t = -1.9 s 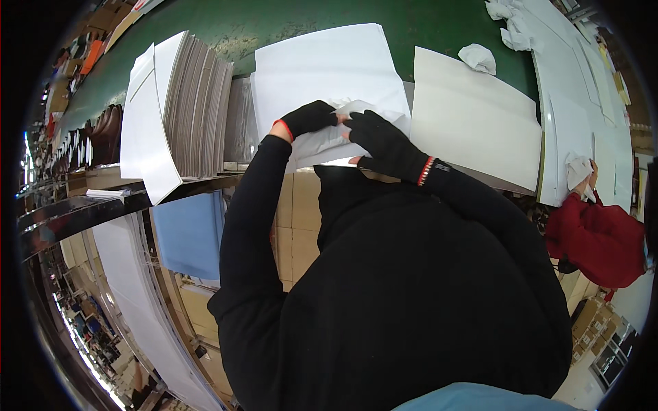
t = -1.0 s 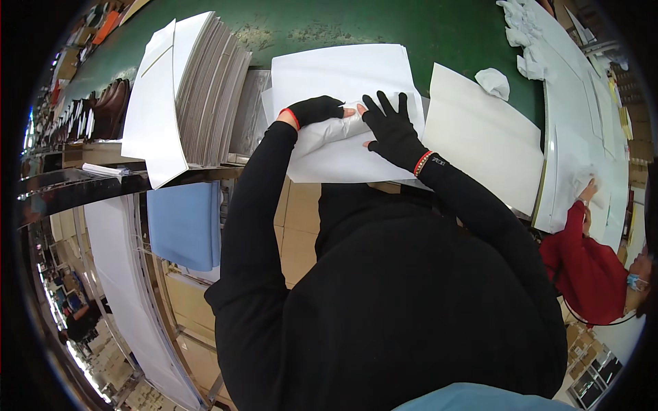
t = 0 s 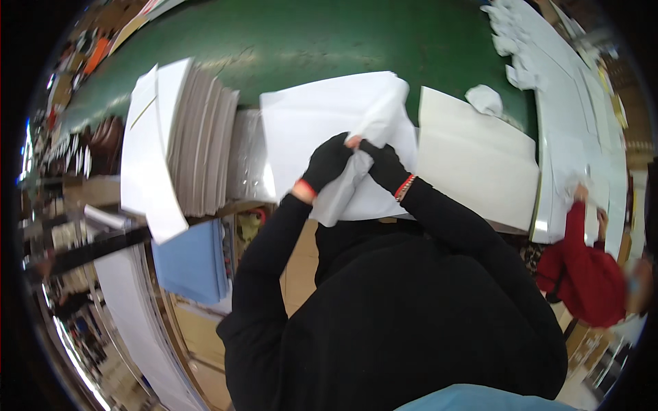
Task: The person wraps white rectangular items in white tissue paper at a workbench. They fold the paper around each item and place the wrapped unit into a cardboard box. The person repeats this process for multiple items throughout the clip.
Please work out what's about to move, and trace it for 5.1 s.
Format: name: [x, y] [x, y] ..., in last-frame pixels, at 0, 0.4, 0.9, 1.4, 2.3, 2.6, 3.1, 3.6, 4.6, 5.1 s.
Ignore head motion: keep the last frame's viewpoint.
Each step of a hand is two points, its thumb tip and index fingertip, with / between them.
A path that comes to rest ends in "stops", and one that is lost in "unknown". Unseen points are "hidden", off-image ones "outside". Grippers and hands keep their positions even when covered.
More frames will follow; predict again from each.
white tissue paper bundle: [362, 144] [431, 149] [405, 169] [395, 197] [402, 220] [406, 219] [401, 227] [411, 173] [432, 179] [436, 187]
left hand: [352, 147]/[345, 139] [343, 163]/[327, 127] [418, 152]/[396, 110] [387, 175]/[386, 155] [377, 193]/[379, 173] [369, 188]/[375, 171] [372, 184]/[392, 185] [392, 165]/[384, 143] [419, 203]/[411, 165] [425, 216]/[420, 181]
right hand: [358, 148]/[354, 141] [424, 166]/[423, 142] [418, 208]/[416, 170] [408, 216]/[404, 191] [424, 252]/[410, 226] [437, 248]/[419, 220] [439, 247]/[416, 230] [446, 157]/[428, 160] [445, 187]/[440, 167] [451, 205]/[442, 182]

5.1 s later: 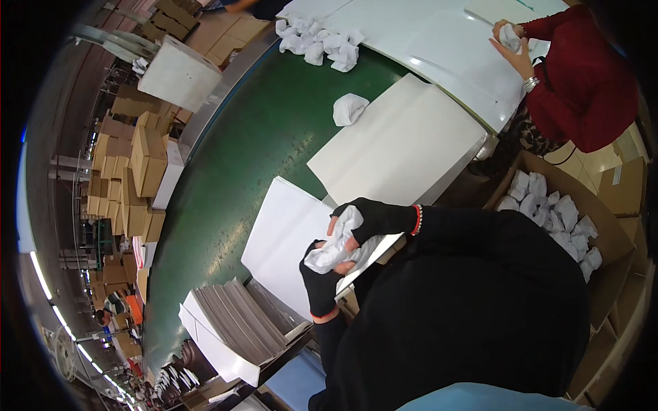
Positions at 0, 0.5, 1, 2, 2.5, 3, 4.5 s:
white tissue paper bundle: [337, 245] [328, 250] [350, 233] [353, 240] [352, 238] [333, 247] [355, 224]
left hand: [353, 264]/[332, 248] [330, 269]/[308, 250] [351, 253]/[328, 233] [354, 258]/[333, 241] [350, 258]/[333, 241] [347, 265]/[326, 250] [319, 246]/[316, 229]
right hand: [349, 248]/[337, 237] [464, 80]/[457, 83] [453, 103]/[452, 112] [420, 173]/[424, 171] [422, 140]/[412, 157] [340, 252]/[331, 236] [365, 245]/[351, 216]

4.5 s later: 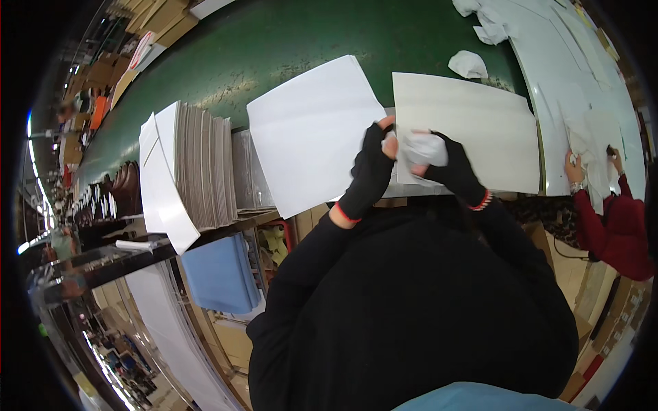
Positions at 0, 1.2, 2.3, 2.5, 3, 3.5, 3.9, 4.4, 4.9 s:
cream tissue paper sheet: [473, 125] [419, 133] [356, 128] [353, 130] [353, 129] [358, 130] stops
left hand: [384, 141]/[384, 124] [412, 166]/[396, 130] [317, 157]/[316, 146] [318, 154]/[318, 145] [321, 153]/[318, 143] [318, 154]/[315, 144] [322, 152]/[320, 148] stops
right hand: [418, 176]/[420, 140] [451, 157]/[452, 151] [525, 154]/[545, 151] [546, 162]/[560, 160] [549, 154]/[566, 155] [549, 155]/[567, 157] [547, 156]/[563, 160] [529, 150]/[549, 147] [508, 148]/[522, 141]

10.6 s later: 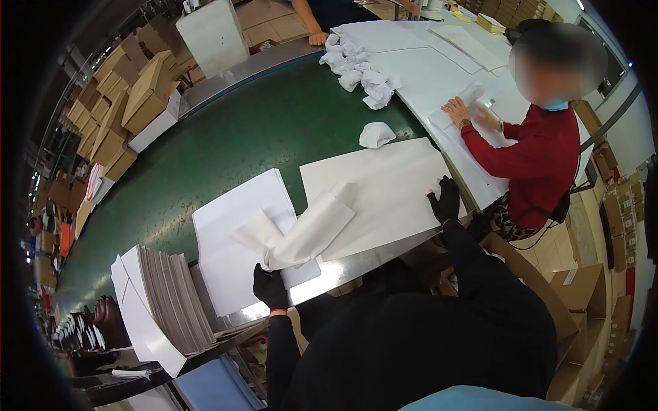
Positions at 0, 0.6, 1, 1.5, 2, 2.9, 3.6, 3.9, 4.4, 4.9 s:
cream tissue paper sheet: [306, 231] [308, 229] [312, 228] [307, 233] [310, 230] [311, 231] [310, 232] [308, 229] [307, 231] [281, 237]
cream tissue paper sheet: [380, 195] [380, 195] [380, 195] [380, 195] [380, 195] [384, 195] [380, 195] [403, 196] [384, 199] [377, 200]
left hand: [274, 266]/[265, 264] [274, 268]/[259, 262] [273, 267]/[262, 261] [278, 265]/[263, 261] [279, 264]/[268, 261] [281, 263]/[267, 258] [277, 264]/[265, 261] [274, 270]/[262, 264] [272, 267]/[264, 260] [244, 268]/[242, 262]
right hand: [430, 192]/[441, 179] [428, 192]/[439, 179] [488, 151]/[496, 144] [418, 163]/[426, 149] [402, 202]/[408, 179] [414, 192]/[416, 180] [406, 197]/[412, 177] [363, 305]/[356, 295] [397, 214]/[404, 192] [419, 174]/[420, 177]

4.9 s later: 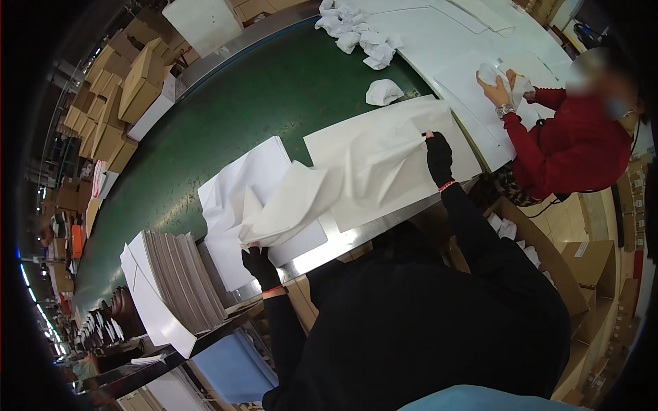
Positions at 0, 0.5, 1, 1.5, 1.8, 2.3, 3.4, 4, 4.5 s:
cream tissue paper sheet: [286, 206] [301, 232] [273, 228] [241, 241] [263, 234] [264, 222] [237, 223] [248, 220] [277, 218]
cream tissue paper sheet: [382, 162] [329, 245] [285, 240] [243, 245] [268, 237] [271, 227] [247, 233] [251, 224] [284, 216]
white tissue paper sheet: [250, 206] [250, 206] [250, 206] [250, 206] [258, 207] [274, 204] [281, 207] [272, 211] [270, 210]
left hand: [250, 241]/[248, 235] [303, 218]/[284, 200] [301, 245]/[252, 216] [255, 247]/[239, 238] [276, 250]/[258, 220] [272, 235]/[261, 213] [239, 236]/[227, 227] [248, 233]/[239, 210] [293, 231]/[286, 209]
right hand: [425, 134]/[427, 137] [308, 211]/[308, 182] [303, 247]/[273, 216] [312, 262]/[296, 248] [309, 247]/[298, 241] [332, 227]/[322, 226] [322, 234]/[320, 227] [322, 238]/[318, 233] [331, 241]/[325, 238]

